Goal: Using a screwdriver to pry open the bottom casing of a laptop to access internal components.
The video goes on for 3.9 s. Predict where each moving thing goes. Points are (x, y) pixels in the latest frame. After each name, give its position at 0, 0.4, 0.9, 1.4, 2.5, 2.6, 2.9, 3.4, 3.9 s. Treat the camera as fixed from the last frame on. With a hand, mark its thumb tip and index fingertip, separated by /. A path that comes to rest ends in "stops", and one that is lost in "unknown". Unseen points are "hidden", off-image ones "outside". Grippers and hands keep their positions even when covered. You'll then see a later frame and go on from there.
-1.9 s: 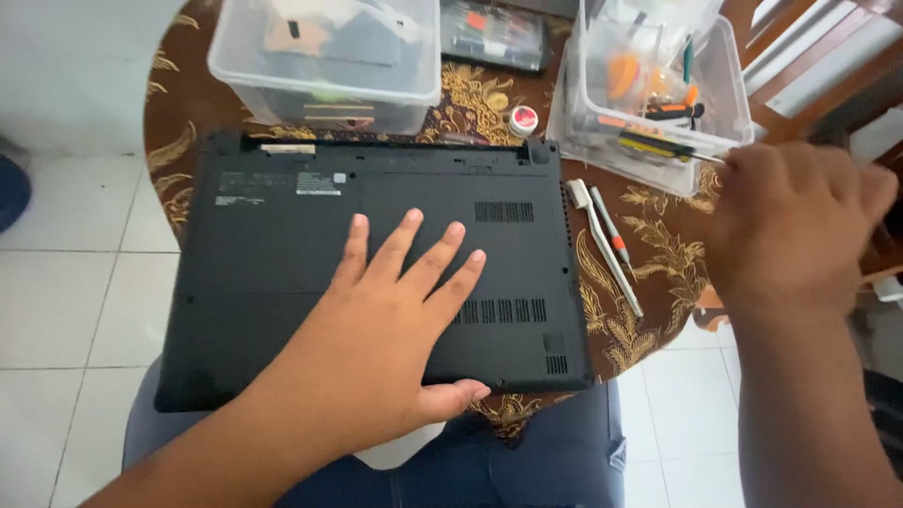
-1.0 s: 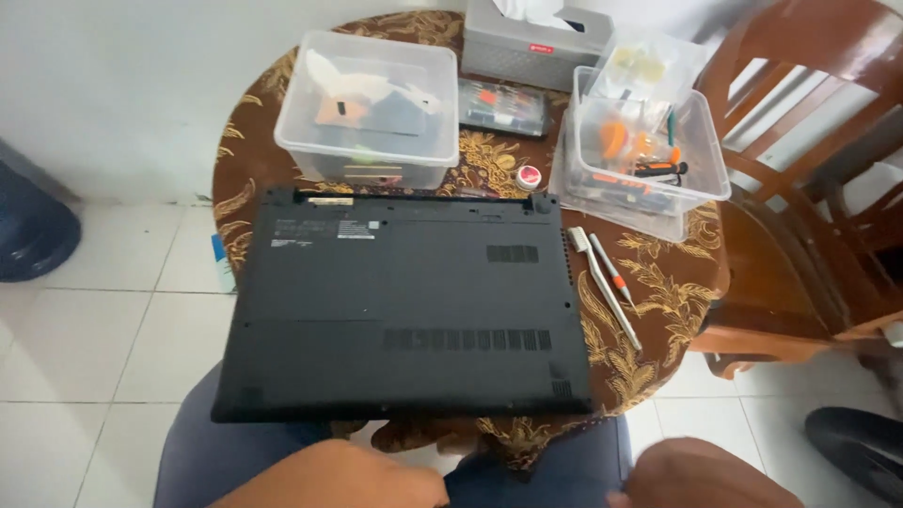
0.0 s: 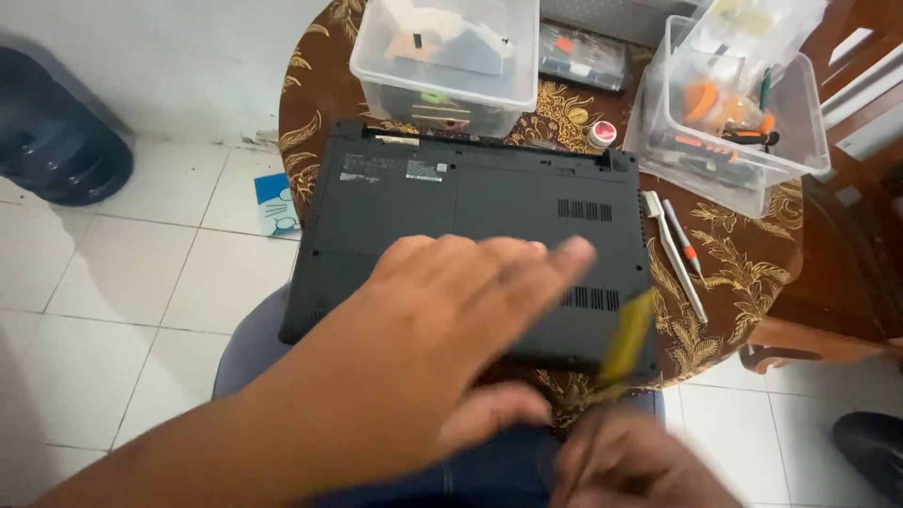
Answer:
black laptop: (477, 247) (465, 241) stops
yellow and black screwdriver: (614, 378) (724, 316) (700, 330) (671, 337) (642, 327) (633, 326) (633, 329) (651, 316) (754, 312)
left hand: (547, 422)/(583, 258) (528, 372)/(542, 278) (528, 372)/(539, 279) (555, 361)/(563, 272) (616, 347)/(603, 348) (623, 355)/(582, 337) (607, 351)/(590, 357) (618, 339)/(607, 334) (540, 394)/(556, 274)
right hand: (574, 507)/(587, 480) (608, 348)/(606, 350) (598, 355)/(599, 354) (596, 363)/(592, 349) (729, 319)/(737, 257) (729, 325)/(738, 264) (734, 325)/(733, 278) (718, 311)/(709, 286) (734, 325)/(723, 300)

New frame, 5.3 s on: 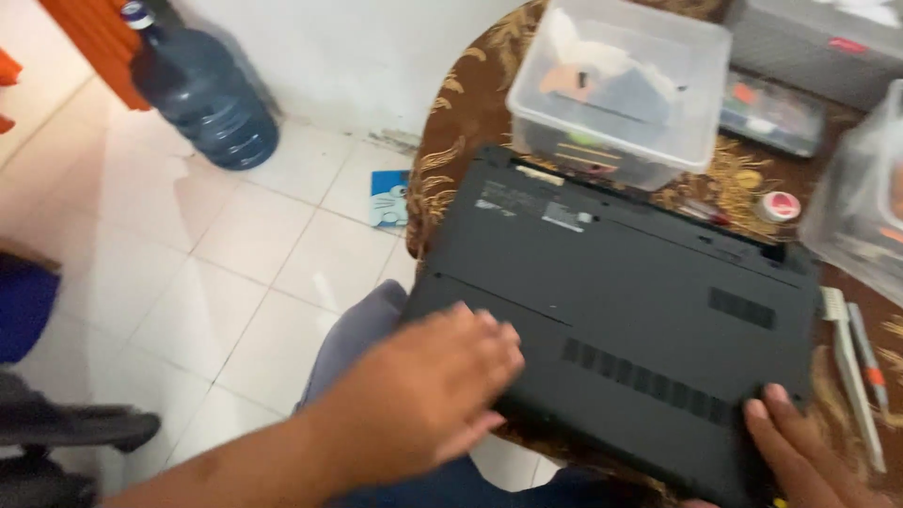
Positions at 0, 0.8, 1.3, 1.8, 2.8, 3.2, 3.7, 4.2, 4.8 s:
black laptop: (614, 313) (603, 310) (606, 316) (603, 314) (623, 306) (639, 316) (633, 310) (642, 315) (654, 317)
yellow and black screwdriver: (780, 502) (792, 504) (787, 503) (803, 493) outside outside (864, 507) outside outside
left hand: (499, 422)/(521, 361) (466, 381)/(481, 333) (421, 360)/(531, 382) (487, 387)/(503, 401) (597, 433)/(616, 366) (573, 431)/(609, 362) (450, 332)/(551, 338) (533, 369)/(594, 379) (589, 418)/(646, 452)
right hand: outside/(752, 400) outside/(758, 395) outside/(758, 398) (570, 469)/(602, 385) outside/(799, 398) (797, 501)/(820, 434) (776, 501)/(811, 439) (748, 489)/(795, 439) (755, 494)/(798, 447)

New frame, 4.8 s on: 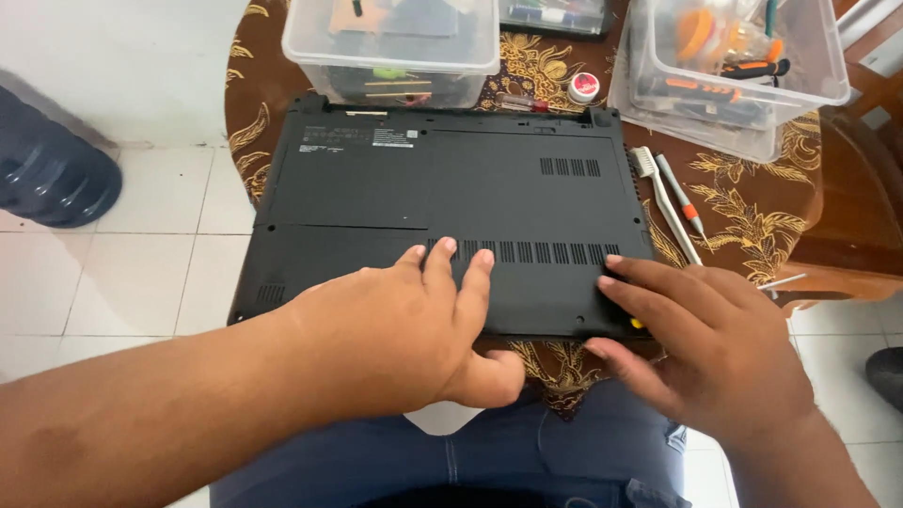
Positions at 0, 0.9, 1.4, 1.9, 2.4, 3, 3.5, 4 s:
yellow and black screwdriver: (762, 286) (654, 277) (630, 290) (631, 289) (636, 289) (637, 286) (639, 291) (643, 293)
left hand: (441, 337)/(492, 346) (450, 336)/(478, 358) (472, 201)/(482, 152) (533, 167)/(501, 139) (542, 142)/(513, 130) (480, 150)/(487, 143) (508, 151)/(489, 145) (521, 125)/(488, 140)
right hand: (589, 344)/(607, 290) (481, 347)/(498, 283) (476, 347)/(493, 289) (478, 350)/(497, 294) (484, 351)/(503, 294) (484, 350)/(502, 291) (487, 355)/(502, 294) (492, 360)/(504, 301)

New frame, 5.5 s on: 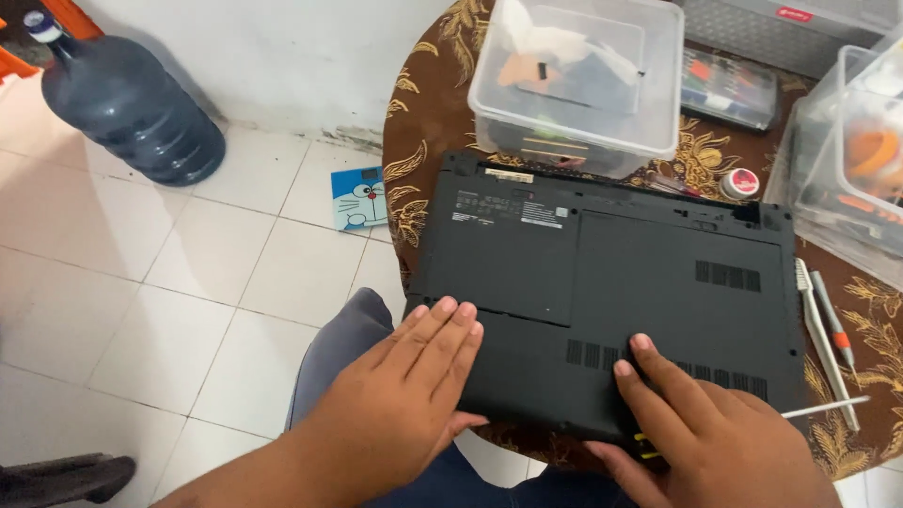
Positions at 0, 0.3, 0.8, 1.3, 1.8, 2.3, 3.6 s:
black laptop: (607, 303) (606, 294) (579, 289) (593, 295) (584, 296) (594, 294) (605, 300)
yellow and black screwdriver: (787, 415) (779, 403) (692, 372) (716, 391) outside outside outside
left hand: (486, 416)/(479, 331) (442, 413)/(460, 318) (428, 392)/(421, 294) (442, 389)/(442, 331) (444, 380)/(445, 318) (538, 398)/(572, 376) (580, 430)/(623, 430)
right hand: (599, 461)/(617, 371) (582, 464)/(614, 372) (530, 437)/(537, 337) (550, 462)/(540, 361) (702, 486)/(743, 407) (719, 480)/(767, 414) (713, 484)/(754, 424)

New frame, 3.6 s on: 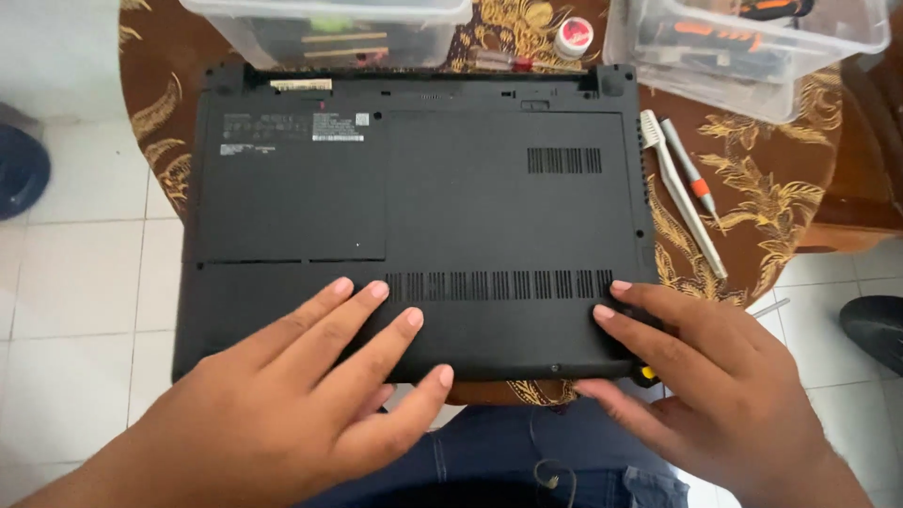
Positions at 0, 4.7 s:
black laptop: (416, 226) (387, 229)
left hand: (402, 393)/(436, 382) (533, 385)/(545, 260)

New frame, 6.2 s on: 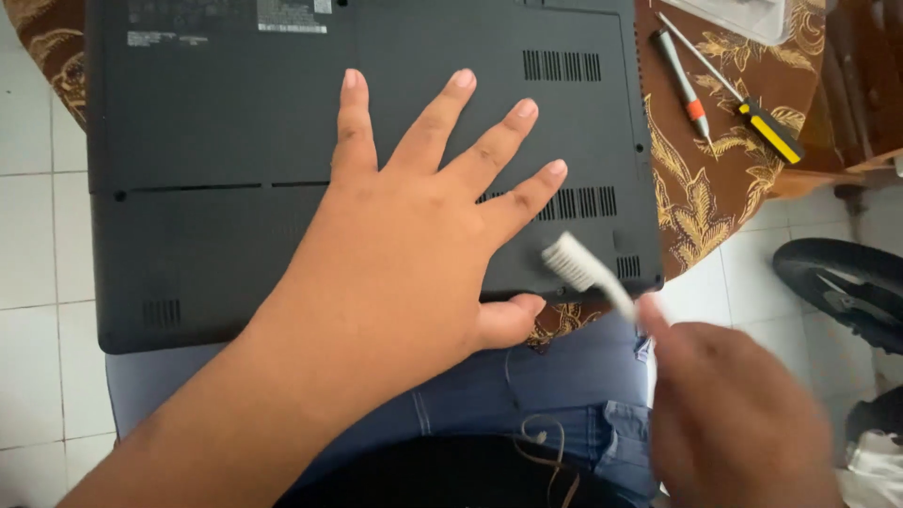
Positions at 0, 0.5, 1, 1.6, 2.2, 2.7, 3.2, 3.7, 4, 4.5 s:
white toothbrush: (628, 306) (644, 386) (622, 357) (836, 266) (648, 103) stops
grey and orange precision screwdriver: (687, 92) (687, 92) (687, 92) (687, 92) (686, 76) (743, 358) (629, 390) (623, 386) (626, 387) (639, 381)
right hand: (675, 358)/(648, 299) (673, 457)/(640, 387) (671, 411)/(636, 354) (738, 414)/(832, 283) (708, 88)/(708, 96) (708, 311)/(697, 326) (606, 392)/(612, 357) (604, 384)/(603, 341) (608, 381)/(607, 349) (616, 370)/(613, 339)

